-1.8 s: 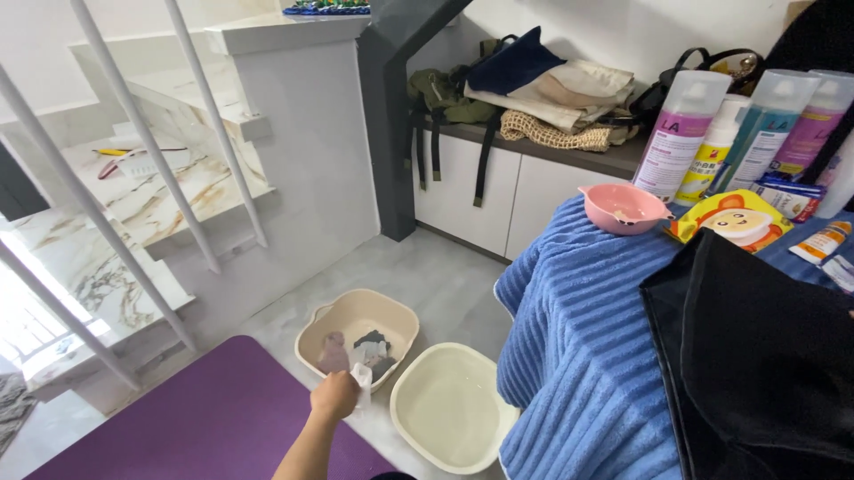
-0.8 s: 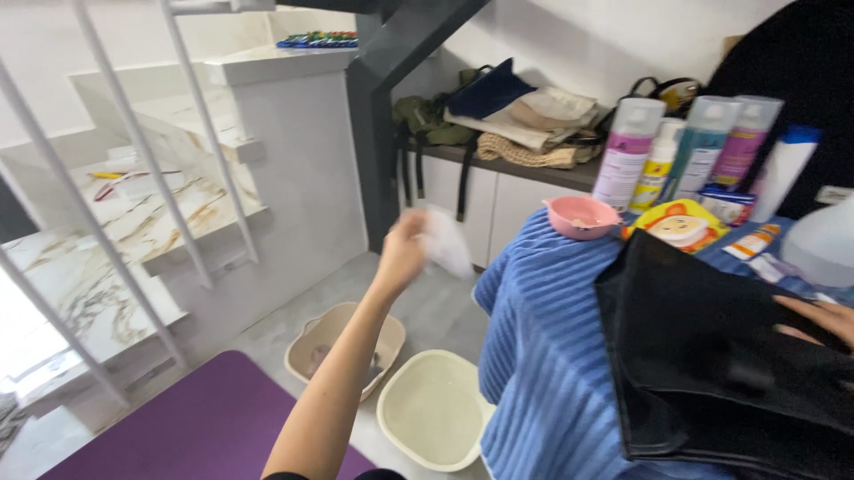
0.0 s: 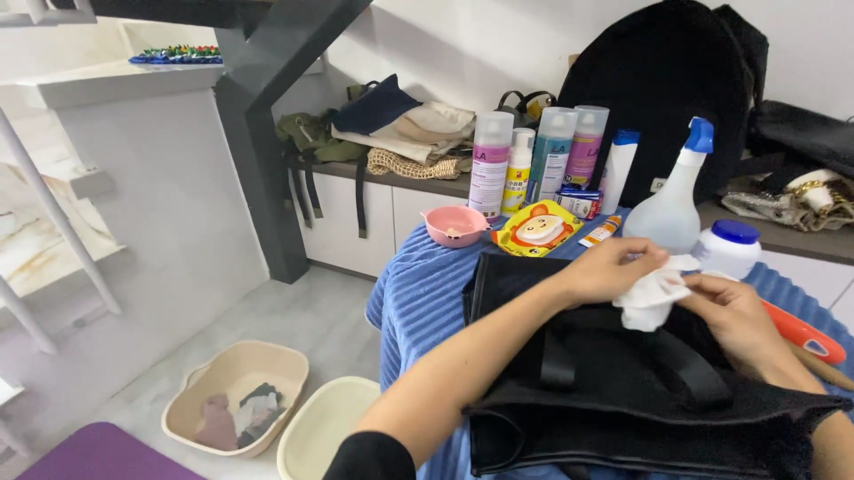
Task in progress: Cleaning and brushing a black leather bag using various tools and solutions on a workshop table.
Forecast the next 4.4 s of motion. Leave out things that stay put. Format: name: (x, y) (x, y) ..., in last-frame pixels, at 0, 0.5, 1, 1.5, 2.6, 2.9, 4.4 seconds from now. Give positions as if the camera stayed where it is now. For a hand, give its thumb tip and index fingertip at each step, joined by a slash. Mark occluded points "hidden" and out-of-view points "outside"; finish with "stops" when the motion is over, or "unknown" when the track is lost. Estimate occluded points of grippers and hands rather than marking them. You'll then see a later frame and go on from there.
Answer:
white wipe: (653, 296) (648, 303) (639, 295) (666, 278) (656, 296) (627, 273) (576, 236)
translucent spray bottle with blue trigger: (671, 203) (671, 203) (671, 203) (671, 203) (671, 203) (671, 203) (807, 284)
left hand: (666, 257)/(668, 274) (658, 267)/(667, 273) (641, 253)/(645, 265) (658, 259)/(659, 256) (658, 295)/(643, 296) (626, 221)/(622, 232) (548, 194)/(587, 203)
right hand: (677, 291)/(671, 279) (671, 294)/(661, 282) (653, 308)/(651, 282) (669, 277)/(662, 289) (688, 248)/(686, 258) (648, 195)/(640, 218) (685, 184)/(707, 215)

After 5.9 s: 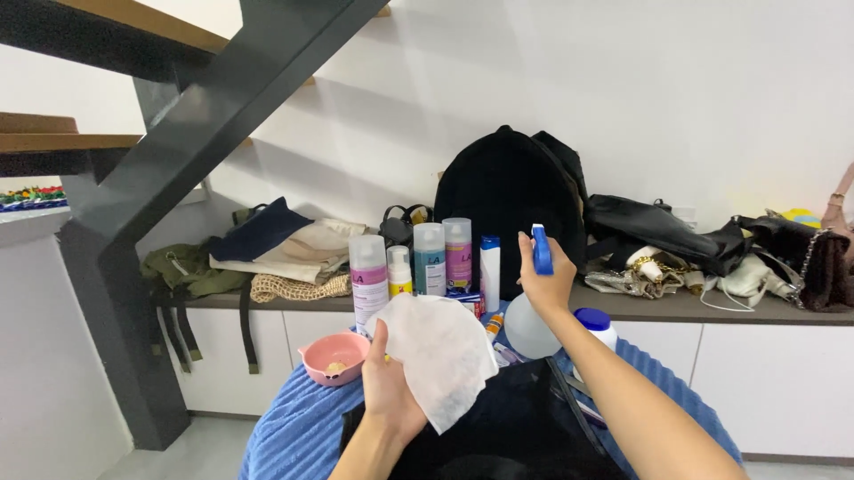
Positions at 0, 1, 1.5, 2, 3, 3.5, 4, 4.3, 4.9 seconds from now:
white wipe: (435, 356) (498, 400) (494, 404) (616, 384) (693, 393) (709, 366) (676, 347) (773, 387) outside
black leather tote bag: (494, 433) (494, 433) (494, 433) outside outside (506, 466) (506, 451) (509, 457) (499, 456)
translucent spray bottle with blue trigger: (534, 307) (548, 296) stops
left hand: (375, 319)/(440, 308) (471, 384)/(481, 362) (438, 377)/(457, 359) (395, 431)/(394, 367) outside outside outside outside outside
right hand: (522, 234)/(523, 248) (526, 370)/(517, 358) (521, 371)/(534, 353) (663, 382)/(666, 371) (769, 397)/(740, 372) (774, 367)/(739, 352) (740, 343)/(698, 335) (807, 402)/(795, 390) outside/(674, 477)

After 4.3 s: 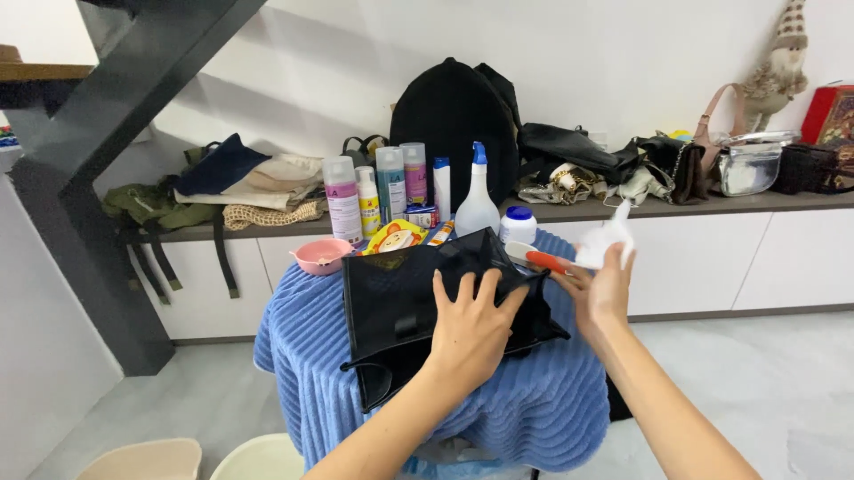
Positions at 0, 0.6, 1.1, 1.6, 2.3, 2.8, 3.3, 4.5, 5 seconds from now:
white wipe: (606, 240) (577, 323) (577, 331) (557, 322) (526, 252) (492, 280) (502, 311) (538, 351) (450, 222)
black leather tote bag: (447, 307) (440, 310) (442, 311) (442, 308) (449, 309) (445, 297) (443, 290) (457, 322) (465, 325)
left hand: (501, 334)/(518, 294) (515, 307)/(517, 288) (502, 322)/(515, 291) (516, 340)/(535, 323) (471, 350)/(483, 333) (411, 356)/(453, 346) (419, 382)/(429, 360) (411, 292)/(400, 269) (393, 270)/(367, 245)
right hand: (618, 243)/(620, 242) (542, 308)/(546, 298) (545, 311)/(541, 304) (544, 313)/(550, 300) (532, 229)/(530, 201) (508, 264)/(486, 236) (531, 305)/(499, 272) (553, 329)/(534, 308) (462, 208)/(467, 208)

